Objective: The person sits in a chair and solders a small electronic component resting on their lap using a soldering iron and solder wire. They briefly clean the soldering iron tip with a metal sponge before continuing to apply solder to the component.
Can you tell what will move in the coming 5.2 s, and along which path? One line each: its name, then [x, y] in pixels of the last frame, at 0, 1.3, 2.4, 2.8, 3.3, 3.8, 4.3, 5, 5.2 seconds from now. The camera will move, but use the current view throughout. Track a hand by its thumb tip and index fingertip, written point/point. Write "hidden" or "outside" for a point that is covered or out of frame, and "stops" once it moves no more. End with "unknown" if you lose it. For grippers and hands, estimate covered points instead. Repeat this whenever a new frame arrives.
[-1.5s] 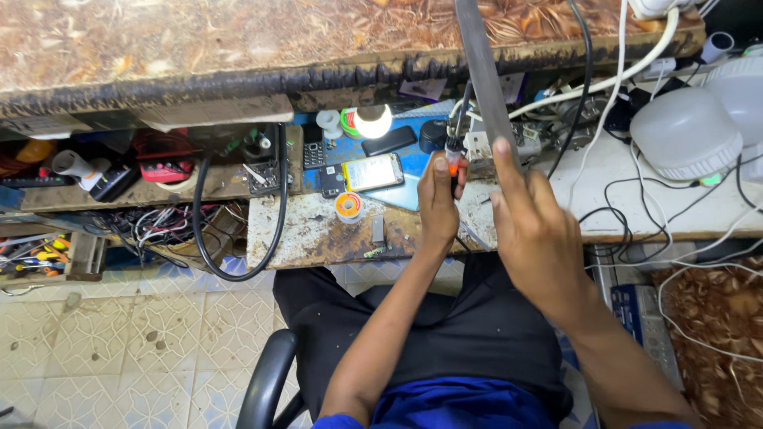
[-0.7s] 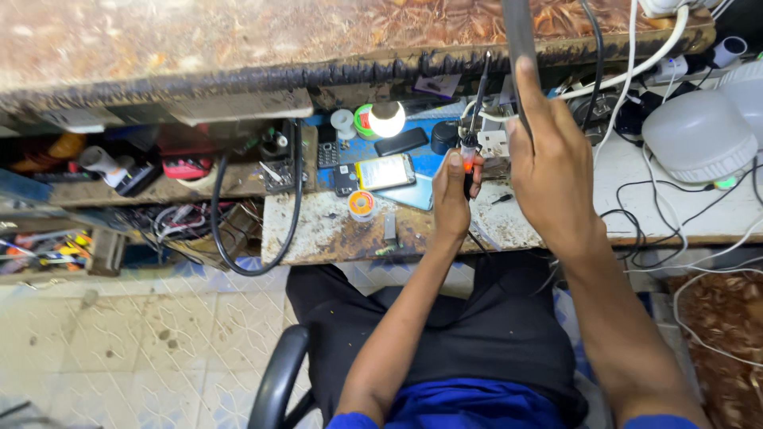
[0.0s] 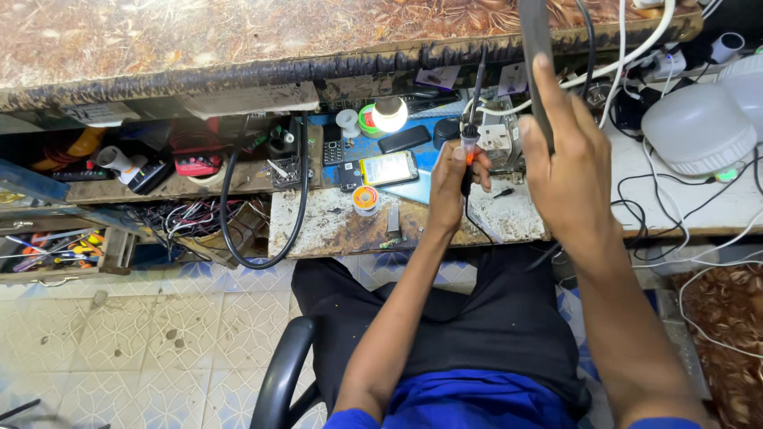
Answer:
long flat metal file: [536, 42] [515, 47] [499, 19] [499, 52] [500, 23] hidden hidden hidden hidden
soldering iron with black and orange handle: [470, 133] [482, 141] [472, 142] [472, 136] [458, 156] [437, 196] [454, 235] [496, 249] [496, 255]
left hand: [464, 154]/[479, 157] [497, 163]/[477, 164] [468, 166]/[479, 173] [458, 161]/[486, 172] [450, 181]/[475, 186] [433, 215]/[453, 215] [446, 278]/[447, 271] [385, 228]/[371, 211] [382, 213]/[368, 185]
right hand: [529, 124]/[547, 65] [512, 119]/[527, 64] [506, 100]/[513, 42] [517, 162]/[520, 109] [521, 74]/[515, 14] unknown

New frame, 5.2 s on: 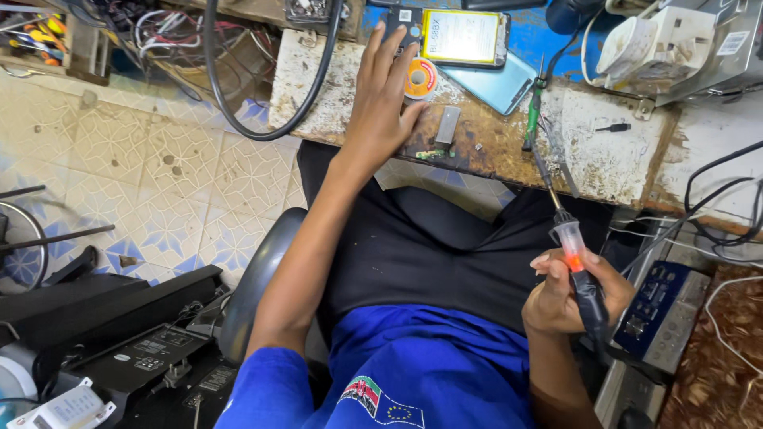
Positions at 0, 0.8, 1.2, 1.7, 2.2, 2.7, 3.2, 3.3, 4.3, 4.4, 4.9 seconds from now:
soldering iron with black and orange handle: [566, 226] [557, 214] [554, 209] [549, 214] [548, 215] [548, 218] [531, 227] stops
solder wire spool with orange label: [417, 79] [385, 149] [389, 161] [387, 163] [385, 162] [380, 156] [381, 156] stops
left hand: [424, 105]/[418, 55] [418, 167]/[398, 126] [424, 181]/[408, 136] [425, 183]/[406, 139] [423, 182]/[404, 140] [413, 175]/[396, 138] stops
right hand: [566, 271]/[592, 268] [596, 229]/[585, 231] [594, 222]/[569, 222] [591, 224]/[570, 223] [590, 225]/[571, 224] [584, 227]/[579, 228] [554, 247]/[565, 237] [554, 248]/[565, 237] [548, 252]/[561, 242] stops

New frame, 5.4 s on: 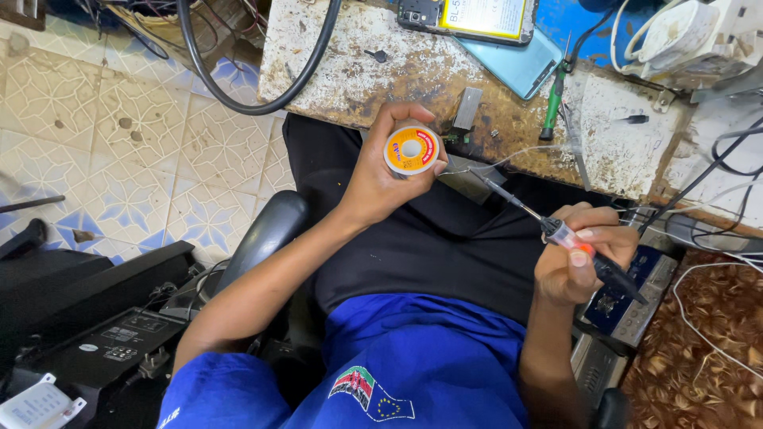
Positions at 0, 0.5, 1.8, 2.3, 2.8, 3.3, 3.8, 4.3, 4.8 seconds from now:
soldering iron with black and orange handle: [557, 230] [559, 230] [699, 229] outside outside outside [552, 247] [507, 199] [503, 196]
solder wire spool with orange label: [411, 149] [409, 148] [354, 86] [370, 88] [378, 87] [376, 88] stops
left hand: [447, 173]/[428, 130] [445, 172]/[426, 128] [387, 107]/[363, 70] [395, 116]/[376, 59] [399, 117]/[379, 59] [397, 116]/[377, 62] [428, 161]/[428, 156] stops
right hand: [578, 257]/[587, 245] [583, 256]/[589, 245] [679, 317]/[723, 262] outside outside [724, 273]/outside [562, 279]/[574, 263] [513, 220]/[523, 207] [507, 215]/[517, 203]

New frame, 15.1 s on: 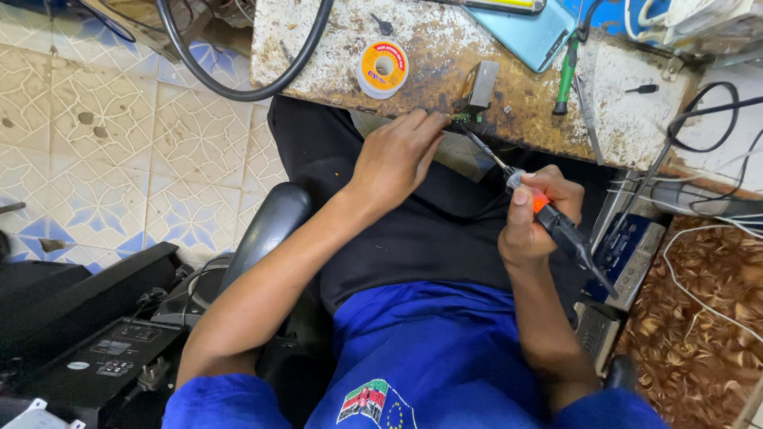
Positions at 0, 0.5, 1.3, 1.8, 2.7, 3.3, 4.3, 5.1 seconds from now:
soldering iron with black and orange handle: [516, 179] [535, 191] [528, 180] [529, 180] [529, 180] [527, 181] [524, 178] [518, 182]
left hand: [443, 144]/[443, 134] [452, 133]/[452, 123] [449, 128]/[448, 121] [449, 128]/[447, 122] [449, 128]/[447, 122] [448, 129]/[446, 123] [447, 130]/[447, 123] [452, 131]/[451, 117]
right hand: [523, 196]/[527, 189] [539, 199]/[550, 199] [537, 189]/[552, 191] [541, 188]/[555, 192] [539, 188]/[552, 193] [537, 189]/[552, 194] [531, 188]/[545, 189] [521, 193]/[529, 192]

